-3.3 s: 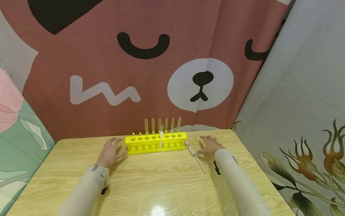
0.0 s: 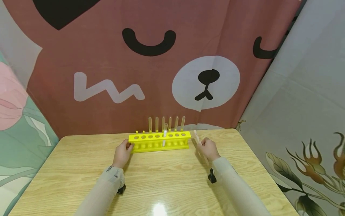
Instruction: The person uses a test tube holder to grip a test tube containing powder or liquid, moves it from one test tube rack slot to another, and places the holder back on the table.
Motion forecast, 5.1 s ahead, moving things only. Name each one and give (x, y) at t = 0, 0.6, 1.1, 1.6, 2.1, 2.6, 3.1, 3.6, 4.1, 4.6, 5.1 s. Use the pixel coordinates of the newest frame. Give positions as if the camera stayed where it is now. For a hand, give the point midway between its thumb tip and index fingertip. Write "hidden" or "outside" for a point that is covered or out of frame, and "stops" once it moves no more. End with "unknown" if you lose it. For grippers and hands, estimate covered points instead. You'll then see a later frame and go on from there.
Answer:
wooden test tube holder: (200, 145) (199, 140) (194, 139) (190, 137) (185, 135) (183, 133) (181, 133) (180, 131) (178, 130) stops
right hand: (202, 146) (200, 142) (194, 140) (190, 139) (186, 137) (184, 135) (181, 135) stops

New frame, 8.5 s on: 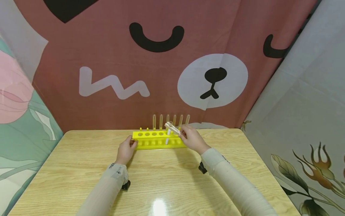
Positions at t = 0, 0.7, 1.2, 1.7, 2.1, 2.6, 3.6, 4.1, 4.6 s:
wooden test tube holder: (178, 132) (179, 130) (181, 128) (182, 126) (183, 125) (186, 123) (190, 121) (187, 122) (185, 123)
test tube with white powder: (169, 133) (169, 130) (170, 129) (170, 127) (172, 125) (174, 123) (178, 122) (177, 123) (176, 125)
right hand: (181, 136) (182, 134) (182, 132) (184, 130) (185, 128) (188, 126) (192, 124) (190, 125) (188, 127)

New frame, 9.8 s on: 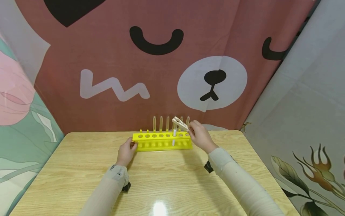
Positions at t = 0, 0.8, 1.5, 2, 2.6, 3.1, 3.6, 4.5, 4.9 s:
wooden test tube holder: (187, 127) (189, 128) (199, 130) (203, 135) (202, 142) (201, 144) (201, 147) (201, 149) (200, 150)
right hand: (189, 131) (190, 131) (200, 133) (203, 137) (202, 144) (202, 146) (202, 148) (202, 152) (202, 153)

